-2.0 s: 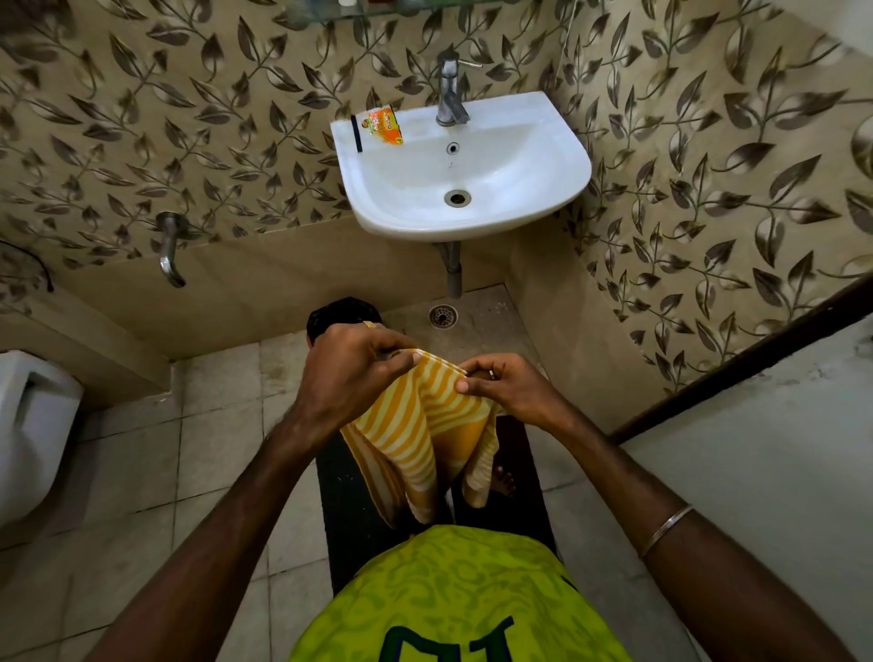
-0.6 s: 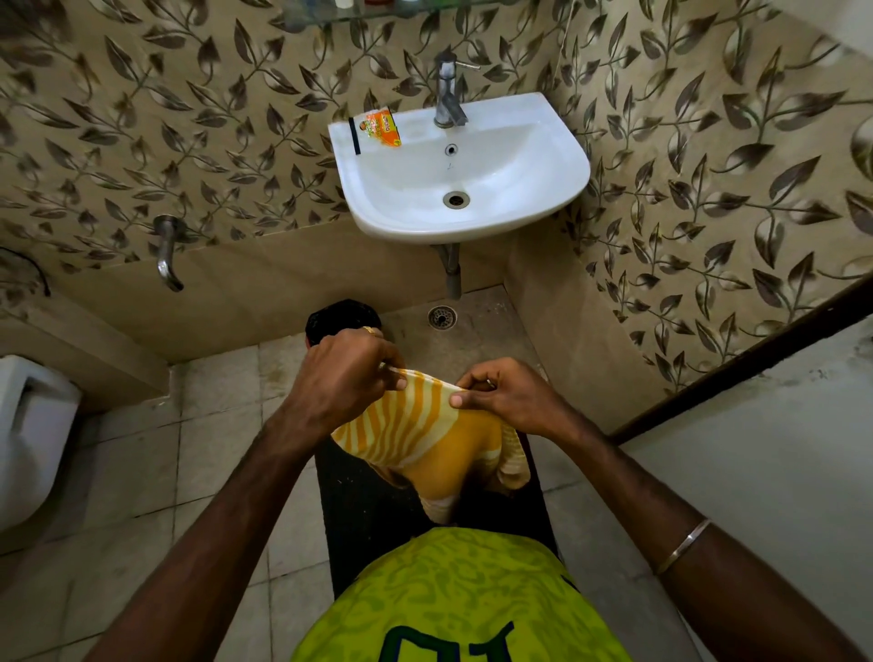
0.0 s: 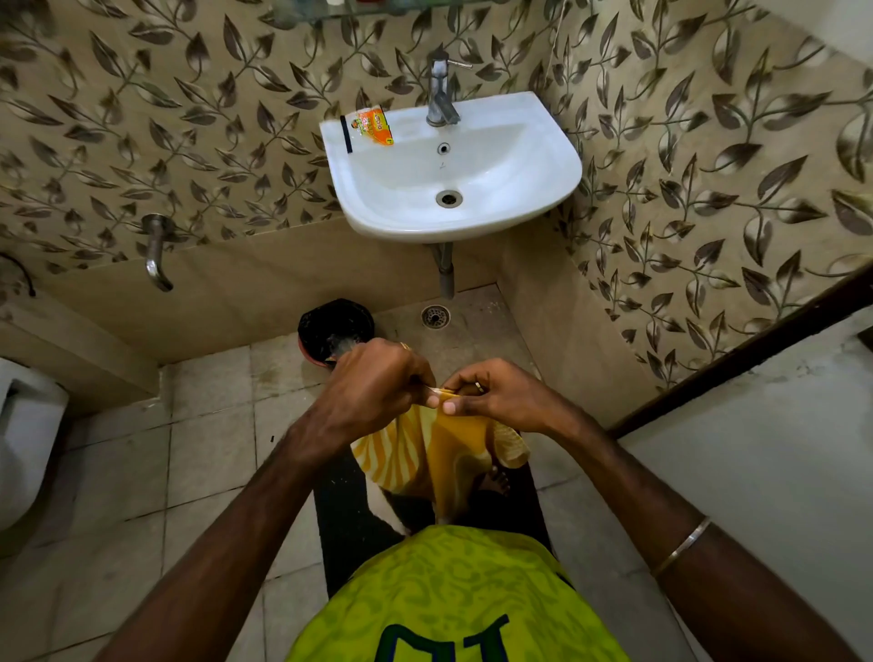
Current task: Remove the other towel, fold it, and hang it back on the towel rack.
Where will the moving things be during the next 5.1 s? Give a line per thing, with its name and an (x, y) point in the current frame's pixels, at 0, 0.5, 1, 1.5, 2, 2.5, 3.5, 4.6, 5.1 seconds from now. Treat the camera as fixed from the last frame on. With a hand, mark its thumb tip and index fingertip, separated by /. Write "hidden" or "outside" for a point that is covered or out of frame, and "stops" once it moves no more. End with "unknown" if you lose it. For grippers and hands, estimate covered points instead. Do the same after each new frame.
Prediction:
yellow and white striped towel: (436, 450) (427, 440) (426, 449) (415, 449) (424, 448) (419, 460) (428, 462) (430, 453) (431, 460)
left hand: (437, 392)/(435, 381) (408, 396)/(408, 348) (426, 393)/(425, 383) (416, 406)/(419, 347) (424, 393)/(425, 383) (438, 423)/(445, 360) (452, 412)/(454, 387) (435, 404)/(432, 393) (452, 409)/(453, 390)
right hand: (442, 404)/(439, 397) (443, 397)/(439, 394) (442, 413)/(439, 405) (439, 400)/(435, 400) (451, 413)/(445, 405) (441, 408)/(441, 409) (448, 408)/(446, 407) (472, 412)/(463, 405) (458, 411)/(452, 404)

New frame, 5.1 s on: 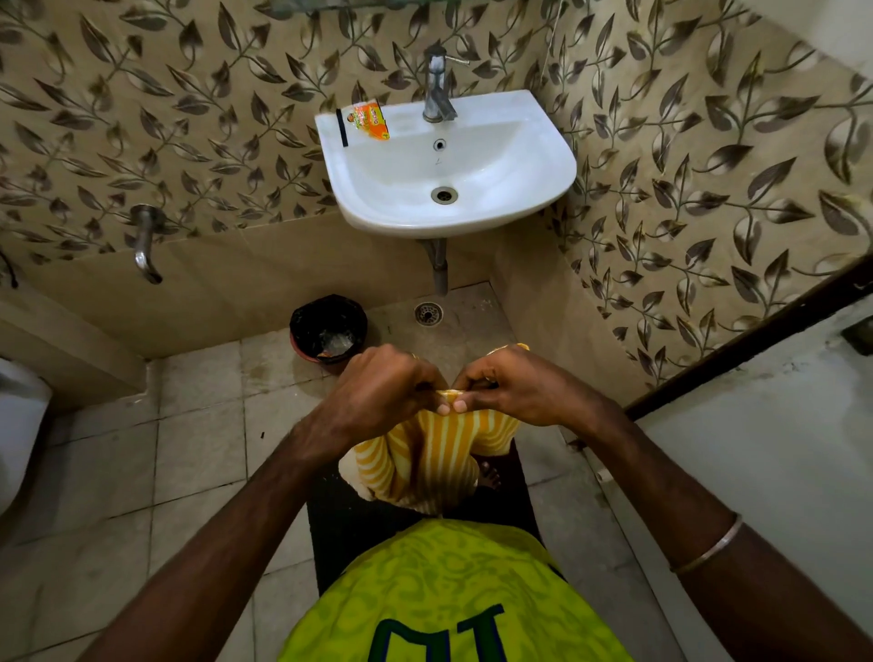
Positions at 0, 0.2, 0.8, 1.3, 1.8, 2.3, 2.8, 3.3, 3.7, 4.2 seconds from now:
yellow and white striped towel: (428, 453) (429, 450) (428, 445) (423, 442) (399, 447) (405, 413) (412, 436) (412, 426) (401, 422) (396, 422)
left hand: (450, 403)/(450, 384) (443, 400)/(441, 386) (453, 416)/(458, 357) (446, 395)/(440, 379) (433, 390)/(427, 376) (403, 304)/(382, 318) (423, 284)/(408, 304) (395, 322)/(399, 308) (396, 321)/(398, 307) (392, 332)/(394, 315)
right hand: (456, 404)/(449, 398) (469, 409)/(460, 396) (466, 399)/(460, 391) (483, 393)/(471, 379) (479, 382)/(479, 369) (472, 380)/(457, 375) (400, 373)/(394, 358) (412, 344)/(409, 335) (406, 339)/(408, 331) (399, 346)/(405, 318)

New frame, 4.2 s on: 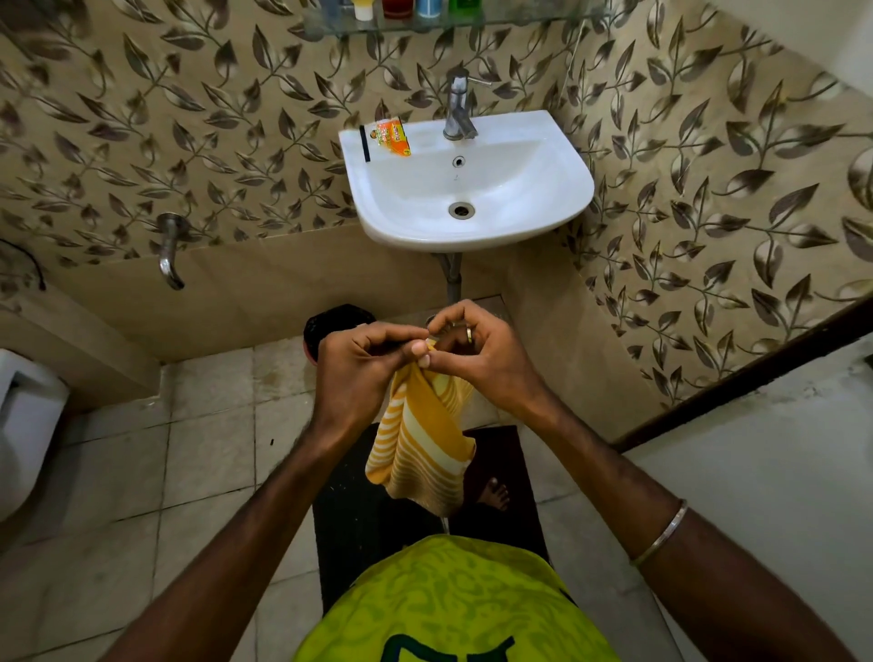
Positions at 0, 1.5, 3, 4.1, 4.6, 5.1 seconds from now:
yellow and white striped towel: (420, 434) (411, 396) (435, 346) (438, 371) (430, 379) (438, 382)
left hand: (420, 345)/(421, 328) (352, 293)/(353, 279) (296, 269)/(300, 260) (295, 269)/(299, 257) (312, 268)/(316, 259) (352, 295)/(352, 283)
right hand: (424, 358)/(430, 331) (478, 424)/(475, 410) (535, 295)/(534, 280) (549, 335)/(546, 330) (545, 345)/(465, 321) (527, 349)/(474, 273)

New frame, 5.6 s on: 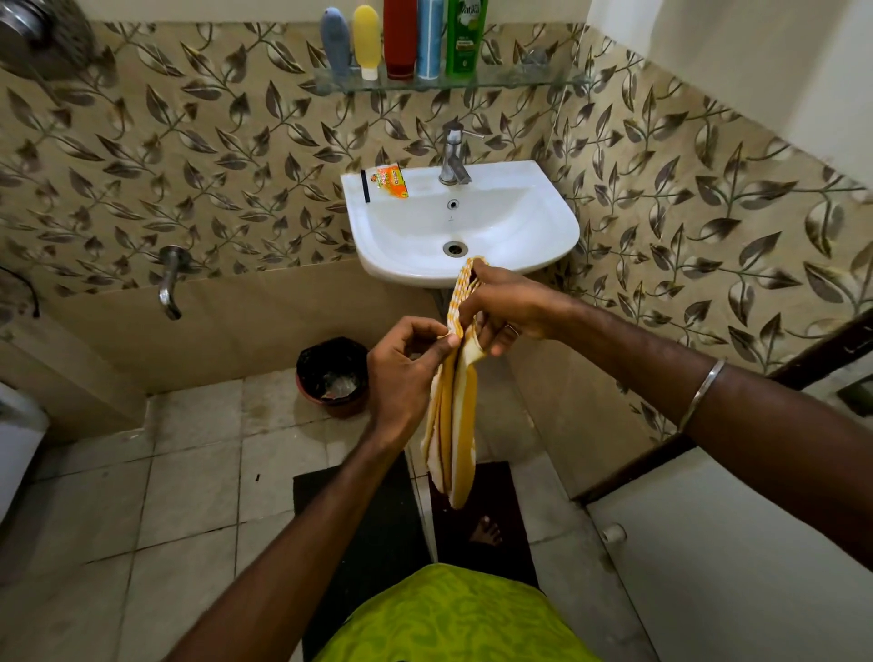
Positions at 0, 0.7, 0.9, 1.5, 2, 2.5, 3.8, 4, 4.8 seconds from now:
yellow and white striped towel: (454, 396) (464, 425) (462, 430) (455, 360) (449, 349) (426, 386) (424, 324) (436, 332) (420, 308)
left hand: (455, 340)/(447, 332) (489, 310)/(478, 306) (493, 312)/(472, 293) (427, 308)/(368, 254) (451, 269)/(437, 245) (459, 268)/(438, 250) (499, 205)/(479, 159) (481, 189)/(464, 165) (388, 15)/(358, 23)
right hand: (464, 320)/(464, 287) (470, 285)/(466, 262) (459, 286)/(460, 261) (492, 284)/(467, 236) (505, 225)/(486, 203) (469, 241)/(456, 234) (466, 224)/(455, 217) (457, 237)/(449, 221) (494, 488)/(490, 466)

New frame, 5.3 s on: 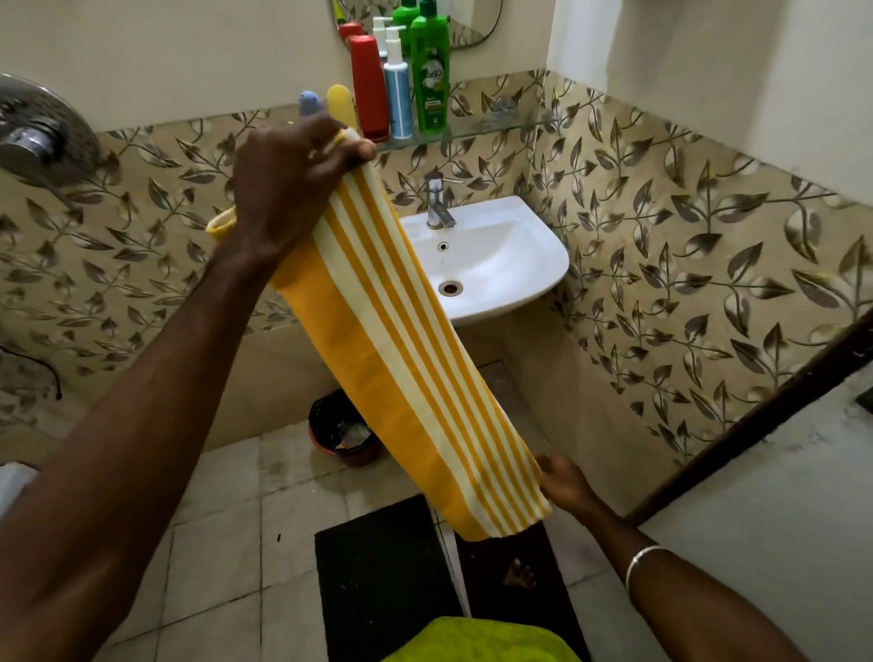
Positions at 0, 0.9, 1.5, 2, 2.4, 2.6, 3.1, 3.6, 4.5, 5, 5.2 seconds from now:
yellow and white striped towel: (406, 358) (366, 359) (407, 380) (414, 390) (398, 393) (401, 373) (432, 392) (468, 327) (619, 103) outside outside
left hand: (366, 134)/(344, 134) (364, 182)/(347, 152) (319, 373)/(364, 370) (413, 345)/(407, 298) (390, 369)/(366, 306) (381, 363)/(376, 325) (394, 307)/(407, 285) (435, 301)/(445, 264) (575, 52)/outside outside outside
right hand: (534, 477)/(525, 467) (379, 322)/(374, 297) (430, 275)/(424, 260) (513, 241)/(464, 276) (452, 346)/(441, 309) (445, 328)/(436, 295) (482, 285)/(466, 284) (514, 287)/(499, 261) (725, 19)/outside outside outside

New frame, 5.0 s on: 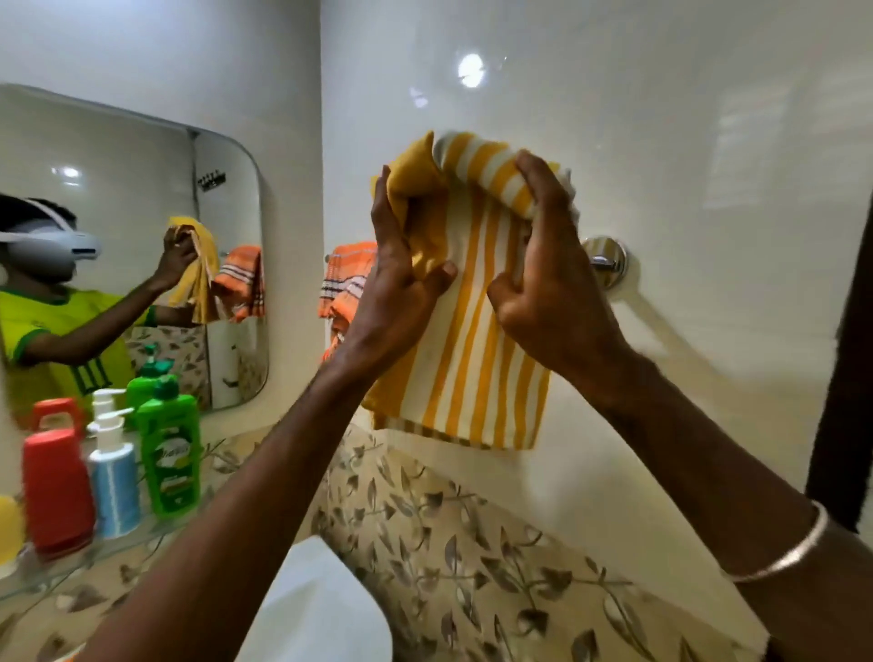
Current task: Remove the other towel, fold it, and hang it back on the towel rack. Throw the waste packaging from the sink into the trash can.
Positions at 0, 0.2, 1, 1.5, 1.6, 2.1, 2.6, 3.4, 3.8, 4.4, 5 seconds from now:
yellow and white striped towel: (461, 307) (476, 292) (498, 321) (489, 328) (486, 327) (489, 325) (493, 323) (484, 323) (501, 316) hidden hidden
left hand: (455, 260)/(384, 179) (484, 234)/(410, 162) (450, 279)/(425, 257) (438, 292)/(440, 296) (434, 292)/(438, 296) (434, 291)/(442, 305) (426, 293)/(439, 316) (425, 310)/(426, 337) (289, 434)/(282, 438) outside outside
right hand: (499, 271)/(527, 156) (487, 229)/(528, 119) (456, 268)/(491, 285) (469, 272)/(506, 240) (483, 281)/(516, 234) (493, 268)/(565, 269) (490, 337)/(528, 299) (502, 352)/(532, 330) (382, 468)/(392, 459) outside outside

